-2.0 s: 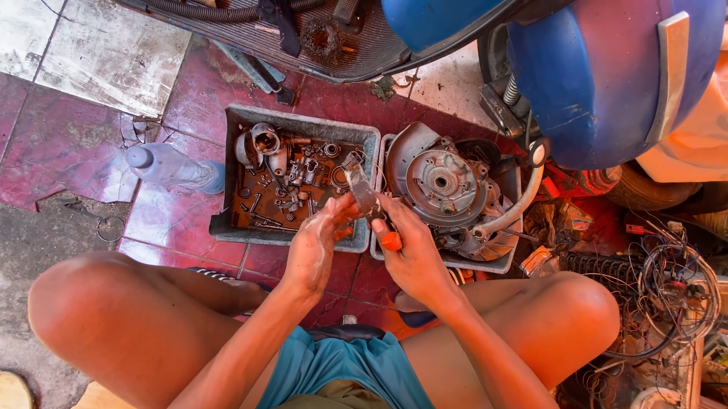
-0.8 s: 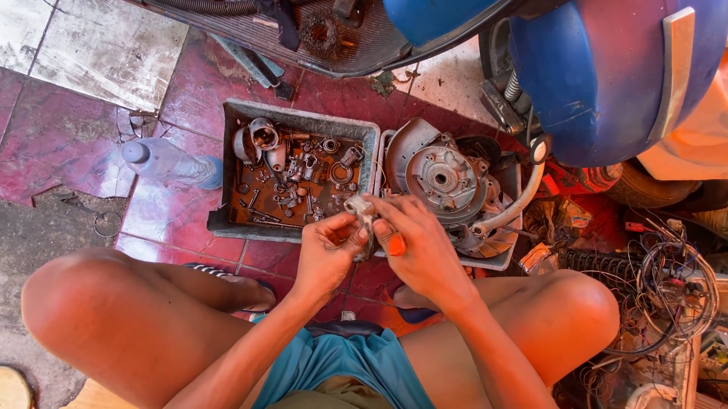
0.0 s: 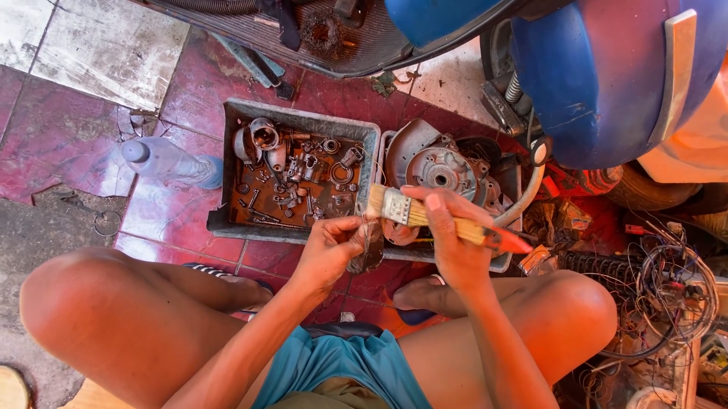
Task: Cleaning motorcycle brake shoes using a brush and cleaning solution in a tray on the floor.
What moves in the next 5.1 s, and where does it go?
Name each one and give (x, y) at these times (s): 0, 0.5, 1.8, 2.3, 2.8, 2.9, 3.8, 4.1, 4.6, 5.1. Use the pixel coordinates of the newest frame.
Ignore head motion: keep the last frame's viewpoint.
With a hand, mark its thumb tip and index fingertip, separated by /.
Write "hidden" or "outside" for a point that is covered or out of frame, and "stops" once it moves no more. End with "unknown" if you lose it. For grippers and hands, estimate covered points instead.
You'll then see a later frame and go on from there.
curved metal brake shoe: (370, 240) (377, 240) (351, 237) (347, 237) (346, 237) (344, 236) (344, 233) (369, 235) (359, 230) (351, 226)
wooden paintbrush with orange-tipped handle: (444, 223) (455, 226) (457, 225) (435, 240) (439, 232) (442, 229) (454, 226) (450, 230) (432, 238) (417, 249)
left hand: (371, 227)/(376, 235) (377, 233)/(380, 244) (373, 239)/(381, 251) (367, 242)/(375, 250) (365, 245)/(378, 247) (363, 247)/(376, 250) (368, 236)/(379, 234) (369, 232)/(375, 234) (365, 225)/(369, 221) (353, 217)/(360, 209)
right hand: (433, 197)/(409, 193) (442, 195)/(417, 194) (439, 203)/(412, 205) (424, 206)/(398, 205) (426, 201)/(401, 201) (424, 203)/(396, 209) (435, 201)/(408, 203) (434, 199)/(403, 198) (422, 211)/(394, 210) (402, 222)/(377, 216)

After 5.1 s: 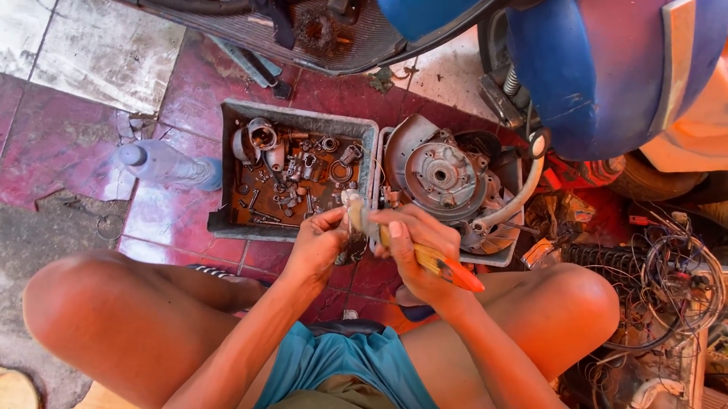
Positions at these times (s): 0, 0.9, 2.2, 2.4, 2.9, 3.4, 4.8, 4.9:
curved metal brake shoe: (349, 227) (340, 232) (316, 219) (316, 217) (358, 241) (349, 234) (329, 234) (340, 244)
wooden paintbrush with orange-tipped handle: (413, 249) (395, 267) (373, 300) (362, 307) (426, 245) (394, 301) (379, 304) (385, 285)
left hand: (351, 218)/(357, 209) (335, 209)/(345, 204) (300, 210)/(306, 194) (302, 208)/(308, 192) (357, 230)/(365, 228) (346, 216)/(357, 220) (321, 230)/(332, 211) (334, 243)/(344, 222)
right hand: (397, 222)/(372, 217) (373, 249)/(357, 239) (354, 291)/(342, 271) (345, 291)/(333, 279) (413, 223)/(388, 213) (368, 281)/(355, 268) (359, 286)/(344, 273) (368, 265)/(353, 252)

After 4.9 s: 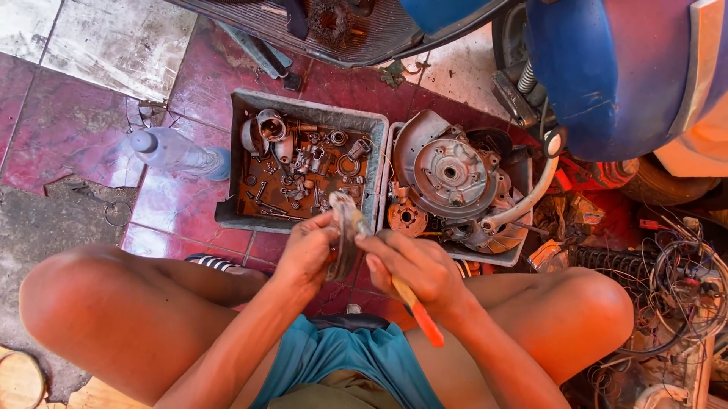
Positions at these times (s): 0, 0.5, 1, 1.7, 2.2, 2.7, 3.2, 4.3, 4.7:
curved metal brake shoe: (345, 235) (339, 221) (338, 219) (347, 221) (339, 215) (361, 224) (360, 245) stops
wooden paintbrush with orange-tipped handle: (391, 277) (380, 293) (356, 306) (367, 297) (343, 309) (411, 259) (434, 241) (460, 232) (473, 229)
left hand: (339, 234)/(349, 213) (325, 205)/(333, 204) (327, 199)/(332, 205) (338, 211)/(341, 210) (325, 198)/(326, 207) (359, 218)/(359, 225) (372, 237)/(371, 247) (385, 242)/(387, 241) (385, 239)/(390, 234)
right hand: (374, 257)/(359, 243) (358, 275)/(348, 265) (336, 294)/(334, 283) (348, 280)/(343, 267) (329, 292)/(322, 276) (381, 239)/(369, 237) (412, 217)/(391, 218) (438, 201)/(409, 206) (462, 204)/(425, 207)

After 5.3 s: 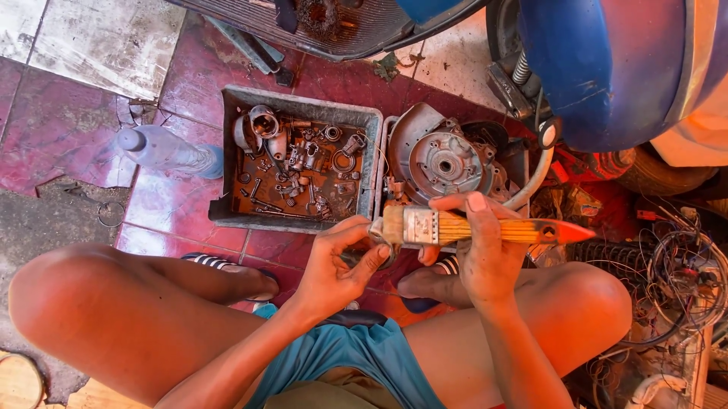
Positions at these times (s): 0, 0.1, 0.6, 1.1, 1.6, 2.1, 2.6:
curved metal brake shoe: (369, 247) (368, 247) (370, 248) (361, 248) (357, 245) (353, 236) (331, 216)
wooden paintbrush with orange-tipped handle: (478, 228) (477, 225) (480, 219) (473, 224) (473, 224) (475, 222) (444, 222)
left hand: (387, 247)/(390, 241) (388, 246)/(388, 245) (385, 250)/(389, 248) (381, 249)/(386, 245) (377, 245)/(380, 241) (373, 236)/(379, 232) (332, 223)/(328, 213)
right hand: (480, 203)/(447, 206) (468, 199)/(433, 203) (465, 194)/(431, 197) (458, 200)/(421, 207) (462, 196)/(420, 203) (467, 193)/(425, 201) (435, 194)/(399, 198)

